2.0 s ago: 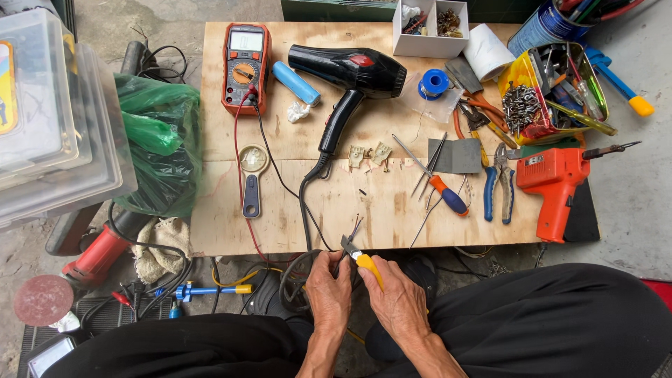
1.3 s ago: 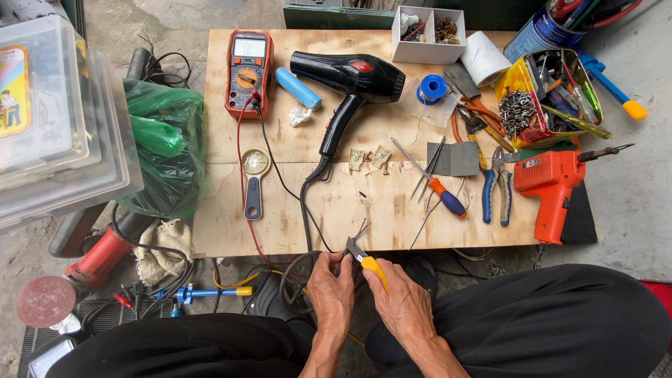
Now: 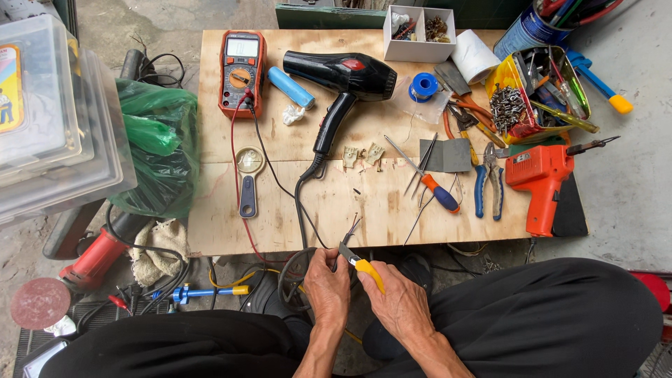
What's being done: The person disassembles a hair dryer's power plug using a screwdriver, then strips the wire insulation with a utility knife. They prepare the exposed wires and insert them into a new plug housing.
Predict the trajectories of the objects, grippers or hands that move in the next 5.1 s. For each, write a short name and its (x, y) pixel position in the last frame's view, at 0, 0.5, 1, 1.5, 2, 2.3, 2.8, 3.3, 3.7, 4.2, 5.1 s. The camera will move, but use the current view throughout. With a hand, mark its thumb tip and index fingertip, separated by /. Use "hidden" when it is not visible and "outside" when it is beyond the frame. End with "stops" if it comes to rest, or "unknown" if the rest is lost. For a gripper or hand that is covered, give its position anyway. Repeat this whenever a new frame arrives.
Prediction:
yellow utility knife: (368, 271) (366, 268) (359, 255) (364, 266) (358, 257) (365, 263) (367, 265) (365, 262) (362, 257) (381, 241) (372, 232)
right hand: (362, 278)/(369, 266) (360, 274)/(370, 267) (354, 259)/(363, 248) (359, 273)/(369, 268) (354, 264)/(364, 256) (359, 270)/(370, 259) (363, 274)/(371, 262) (361, 270)/(371, 263) (357, 263)/(367, 261) (376, 245)/(375, 245) (365, 235)/(381, 244)

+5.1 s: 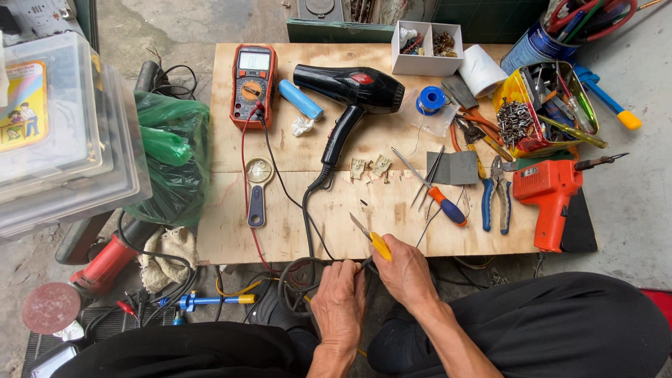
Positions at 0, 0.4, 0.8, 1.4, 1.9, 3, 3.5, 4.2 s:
yellow utility knife: (380, 245) (385, 204) (375, 209) (378, 223) (366, 75) (412, 221) (384, 267) (384, 238)
black hair dryer power cord: (357, 268) (327, 251) (320, 242) (312, 241) (324, 243) (333, 244) (326, 238) (354, 249)
left hand: (360, 269)/(355, 279) (336, 256)/(333, 252) (325, 249)/(322, 245) (316, 247)/(314, 233) (329, 248)/(324, 237) (342, 244)/(336, 242) (331, 242)/(328, 236) (351, 252)/(360, 248)
right hand: (373, 248)/(389, 257) (377, 206)/(389, 214) (372, 209)/(375, 209) (379, 231)/(385, 232) (331, 80)/(328, 80) (387, 204)/(383, 212) (371, 269)/(376, 280) (354, 236)/(363, 239)

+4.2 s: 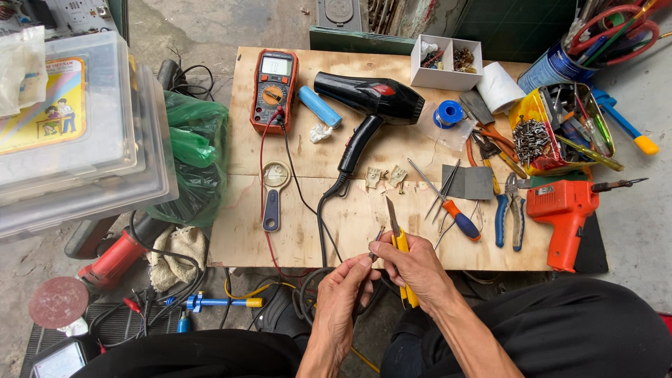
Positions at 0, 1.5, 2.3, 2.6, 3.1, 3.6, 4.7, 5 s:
yellow utility knife: (401, 248) (383, 290) (379, 285) (377, 283) (375, 279) (382, 287) (375, 276) (374, 275)
black hair dryer power cord: (371, 257) (354, 272) stops
left hand: (368, 260)/(376, 257) (353, 272)/(357, 274) stops
right hand: (371, 244)/(380, 248) (373, 293)/(374, 260) (369, 287)/(374, 255) (367, 286)/(374, 258) (365, 280)/(372, 257) (371, 290)/(373, 256) (366, 281)/(361, 252) (364, 277)/(361, 253)

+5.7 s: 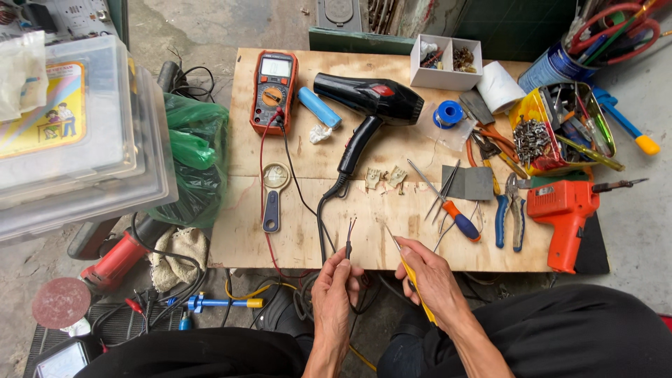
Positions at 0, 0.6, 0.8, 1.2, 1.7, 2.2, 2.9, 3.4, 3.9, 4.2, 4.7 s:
yellow utility knife: (411, 273) outside (304, 32) (382, 179) (480, 174) (562, 170) (426, 156) (413, 174) stops
black hair dryer power cord: (346, 253) (334, 233) (336, 235) (351, 233) (376, 230) (380, 224) (324, 206) (336, 203) (343, 205) (342, 205) (331, 205)
left hand: (346, 261)/(348, 248) (332, 238)/(338, 229) (334, 242)/(339, 231) (349, 237)/(356, 235) (375, 219)/(380, 227) (378, 224)/(379, 225) (326, 207)/(328, 210) (339, 208)/(335, 206) (346, 210)/(343, 208) (343, 209)/(342, 208) (331, 212)/(331, 207)
right hand: (405, 250)/(394, 237) outside (345, 117)/(343, 116) (352, 223)/(358, 229) (391, 218)/(390, 217) (410, 205)/(405, 210) (419, 202)/(441, 188) (403, 175)/(406, 166) (394, 187)/(405, 169) (409, 189)/(419, 180) (389, 169)/(384, 162)

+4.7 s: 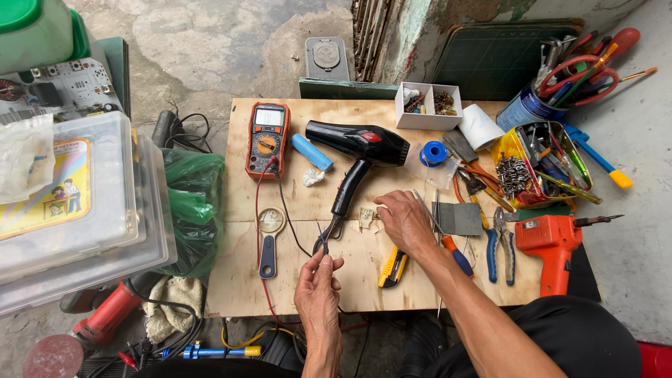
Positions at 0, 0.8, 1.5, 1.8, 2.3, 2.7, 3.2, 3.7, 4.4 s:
black hair dryer power cord: (326, 251) (354, 247) (375, 265) (377, 267) (375, 269) (373, 269) (373, 267) (375, 269) (331, 263)
cream plug housing half: (381, 212) (389, 224) (392, 255) (391, 256) (383, 260) (378, 261) (377, 259) (379, 261) (330, 253)
left hand: (326, 258)/(326, 252) (352, 257)/(355, 249) (373, 272)/(369, 269) (375, 277)/(371, 264) (375, 277)/(376, 271) (373, 274)/(375, 262) (373, 270)/(372, 263) (374, 273)/(376, 271) (331, 266)/(333, 267)
right hand: (381, 209)/(375, 202) (390, 226)/(386, 228) (391, 257)/(387, 267) (390, 258)/(386, 265) (382, 263)/(381, 268) (383, 260)/(379, 263) (380, 261)/(378, 258) (381, 263)/(380, 269) (372, 225)/(373, 222)

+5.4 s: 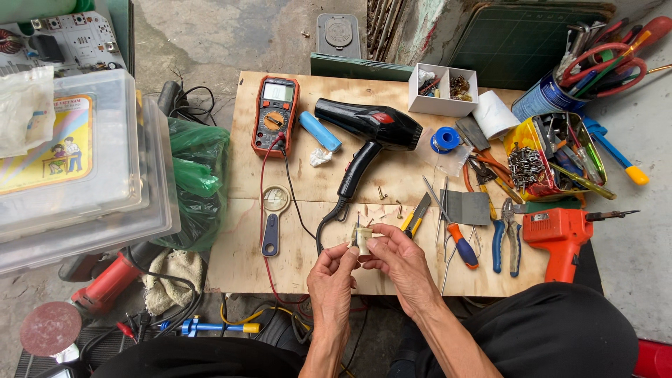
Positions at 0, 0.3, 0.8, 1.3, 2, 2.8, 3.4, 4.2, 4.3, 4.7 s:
black hair dryer power cord: (353, 245) (362, 248) (366, 255) (365, 264) (363, 269) (383, 261) stops
cream plug housing half: (355, 239) (366, 239) (371, 241) (374, 240) (373, 242) (393, 245) (395, 247) (395, 248) (397, 246) (391, 249)
cream plug housing half: (363, 240) (373, 238) (376, 240) (380, 241) (377, 242) (396, 243) stops
left hand: (354, 249)/(353, 248) (366, 251)/(366, 252) (369, 257)/(370, 254) (373, 262)/(373, 252) (382, 258)/(373, 260) (389, 264)/(388, 255) (381, 272)/(377, 264) (391, 266)/(383, 257) (389, 268)/(389, 263) (379, 265)/(383, 267)
right hand: (370, 242)/(370, 230) (382, 241)/(382, 231) (381, 243)/(382, 235) (386, 248)/(380, 233) (383, 252)/(381, 244) (394, 245)/(393, 251) (399, 244)/(396, 244) (399, 248)/(394, 241) (401, 246)/(395, 239) (396, 251)/(387, 247)

